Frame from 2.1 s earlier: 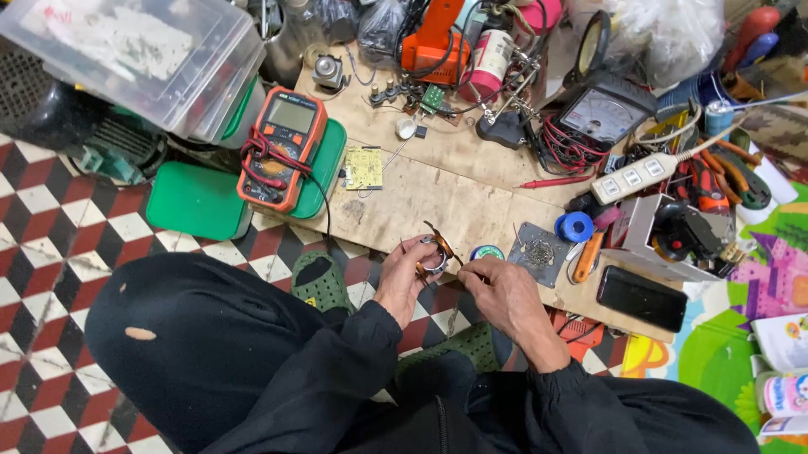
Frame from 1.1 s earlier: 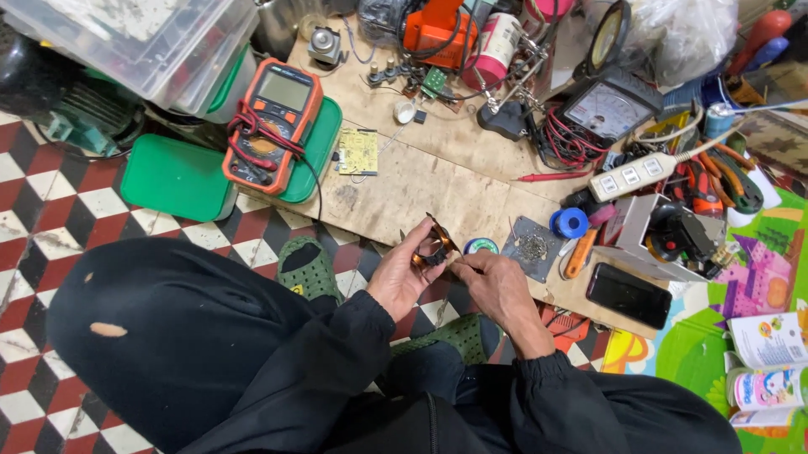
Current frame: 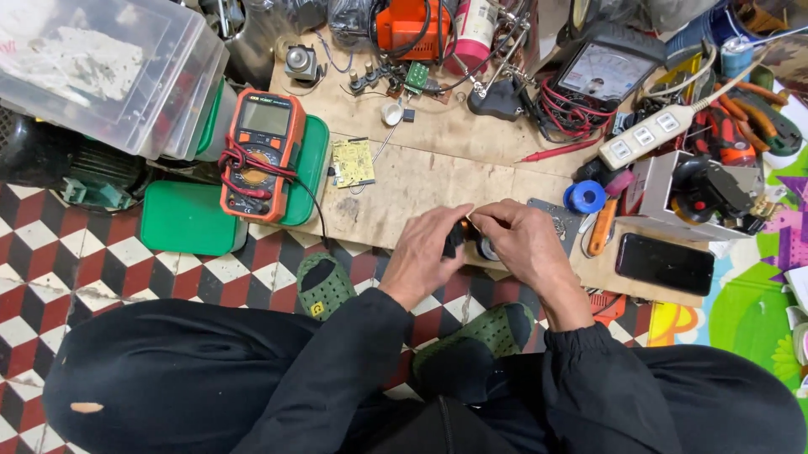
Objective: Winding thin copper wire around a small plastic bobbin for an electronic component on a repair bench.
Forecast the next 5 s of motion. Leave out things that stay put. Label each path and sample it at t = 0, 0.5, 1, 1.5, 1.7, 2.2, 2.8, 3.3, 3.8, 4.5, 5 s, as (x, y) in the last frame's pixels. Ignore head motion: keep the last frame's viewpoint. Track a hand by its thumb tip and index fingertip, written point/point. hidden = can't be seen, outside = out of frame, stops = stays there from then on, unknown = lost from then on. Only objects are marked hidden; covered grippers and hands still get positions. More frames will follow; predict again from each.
black plastic bobbin with copper windings: (458, 235) (448, 229) (437, 230) (435, 228) (432, 225) (427, 226) (421, 225) (413, 224) (425, 230) (451, 261) (461, 273)
left hand: (458, 251)/(469, 204) (455, 262)/(457, 208) (427, 235)/(391, 211) (425, 228)/(404, 216) (425, 231)/(406, 217) (424, 222)/(417, 216) (418, 212)/(409, 214) (420, 213)/(405, 210) (426, 213)/(419, 219) (462, 245)/(455, 247) (473, 267)/(467, 255)
right hand: (480, 221)/(470, 218) (471, 248)/(470, 258) (473, 255)/(474, 265) (472, 257)/(471, 266) (472, 257)/(470, 265) (466, 258)/(461, 264) (464, 259)/(458, 266) (462, 261)/(458, 277) (463, 260)/(459, 268) (470, 246)/(460, 247) (473, 232)/(465, 229)

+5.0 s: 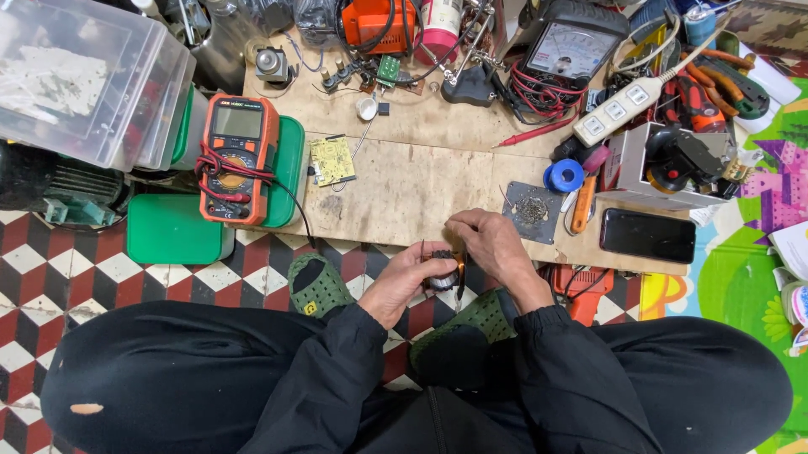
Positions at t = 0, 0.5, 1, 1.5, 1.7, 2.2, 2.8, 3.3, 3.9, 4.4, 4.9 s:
black plastic bobbin with copper windings: (444, 270) (441, 270) (432, 260) (420, 242) (422, 241) (428, 242) (434, 248) (431, 248) (428, 245) (435, 248) (436, 251)
left hand: (455, 263)/(449, 251) (451, 267)/(449, 246) (447, 260)/(440, 244) (436, 247)/(416, 223) (436, 248)/(415, 219) (439, 252)/(419, 219) (441, 268)/(428, 212) (440, 266)/(422, 219) (437, 255)/(422, 225) (444, 270)/(428, 225) (445, 270)/(430, 218)
right hand: (454, 228)/(446, 226) (454, 223)/(446, 222) (458, 225)/(449, 227) (461, 262)/(459, 270) (464, 269)/(464, 279) (462, 276)/(462, 287) (459, 280)/(455, 282) (462, 281)/(456, 282) (471, 255)/(469, 252) (479, 254)/(469, 244) (481, 258)/(469, 246)

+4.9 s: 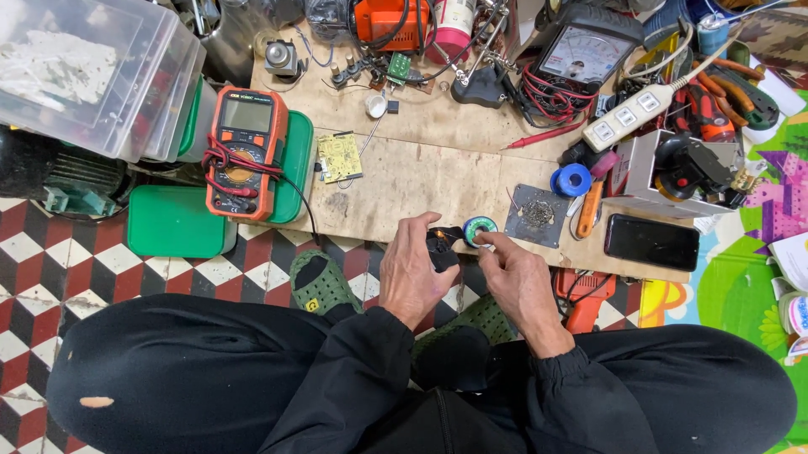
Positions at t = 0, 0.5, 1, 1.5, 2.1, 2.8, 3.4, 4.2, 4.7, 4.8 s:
black plastic bobbin with copper windings: (442, 247) (449, 254) (448, 253) (448, 253) (450, 254) (451, 257) (455, 261) stops
left hand: (450, 267)/(437, 214) (456, 268)/(449, 217) (462, 267)/(448, 216) (457, 272)/(448, 217) (457, 272)/(446, 217) (459, 277)/(450, 220) stops
right hand: (487, 255)/(475, 243) (477, 259)/(461, 244) (472, 262)/(458, 237) (479, 261)/(462, 251) (480, 246)/(470, 235) (472, 254)/(464, 247) (473, 254)/(465, 247) (492, 255)/(481, 243) (482, 259)/(476, 262) (482, 259)/(474, 263)

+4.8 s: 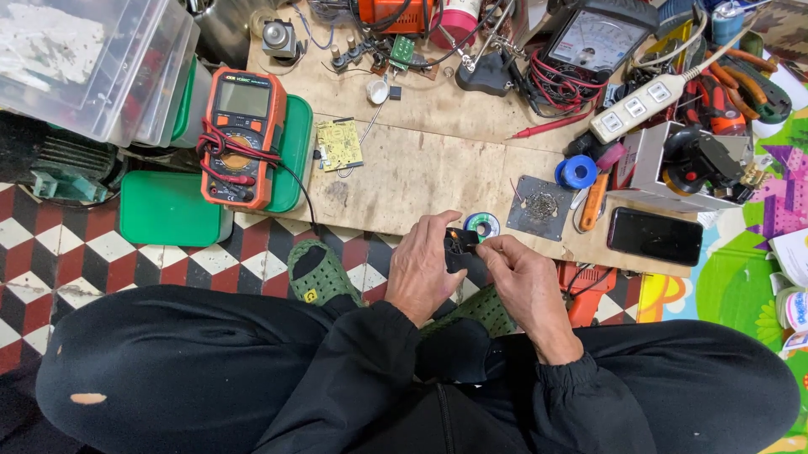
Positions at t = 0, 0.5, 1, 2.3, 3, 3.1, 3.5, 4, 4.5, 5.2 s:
right hand: (483, 252)/(475, 256) (479, 252)/(478, 235) (478, 242)/(472, 247) (502, 228)/(490, 232) (514, 231)/(498, 239) (514, 233)/(496, 239) (516, 235)/(494, 246) (515, 237)/(496, 246) (516, 236)/(494, 246) (509, 239)/(487, 255)

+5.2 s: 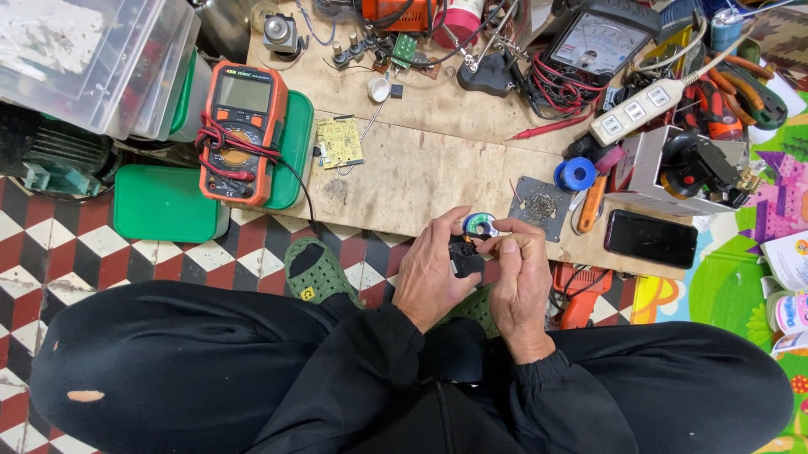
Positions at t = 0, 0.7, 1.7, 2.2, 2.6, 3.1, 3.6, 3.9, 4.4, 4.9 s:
black plastic bobbin with copper windings: (466, 255) (463, 248) (436, 229) (432, 228) (426, 225) (427, 223) (419, 216) (423, 215) (440, 228) (442, 238)
left hand: (473, 265)/(466, 204) (472, 262)/(460, 203) (456, 234)/(428, 202) (443, 222)/(424, 208) (437, 209)/(421, 205) (434, 208)/(422, 207) (431, 205)/(412, 201) (423, 211)/(415, 201) (445, 212)/(439, 210) (457, 228)/(446, 219)
right hand: (510, 236)/(487, 251) (534, 226)/(516, 244) (500, 234)/(490, 253) (483, 239)/(475, 260) (464, 250)/(462, 268) (457, 252)/(454, 268) (457, 260)/(452, 277) (450, 267)/(447, 273) (461, 211)/(452, 220) (473, 174)/(462, 180)

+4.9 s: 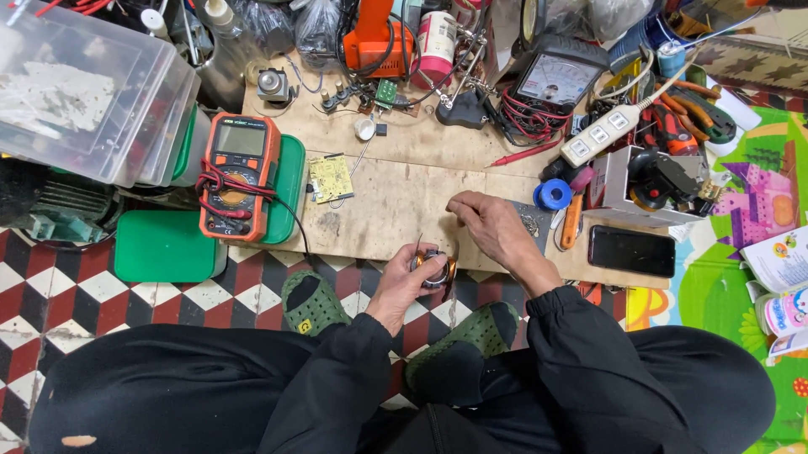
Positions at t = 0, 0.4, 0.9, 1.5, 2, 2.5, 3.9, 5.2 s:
black plastic bobbin with copper windings: (433, 267) (459, 266) (482, 264) (423, 223) (368, 203) (375, 203) (412, 240) (406, 230)
blue wire spool with green label: hidden hidden (542, 233) (514, 230) (442, 181) stops
left hand: (446, 257)/(435, 249) (468, 252)/(460, 251) (489, 242)/(477, 247) (418, 204)/(417, 206) (361, 186)/(360, 184) (373, 185)/(371, 180) (426, 239)/(420, 215) (414, 244)/(401, 234)
right hand: (457, 206)/(448, 212) (498, 201)/(492, 202) (586, 232)/(586, 200) (509, 246)/(514, 214) (458, 189)/(444, 160) (397, 124)/(385, 138) (442, 193)/(451, 194) (461, 230)/(472, 243)

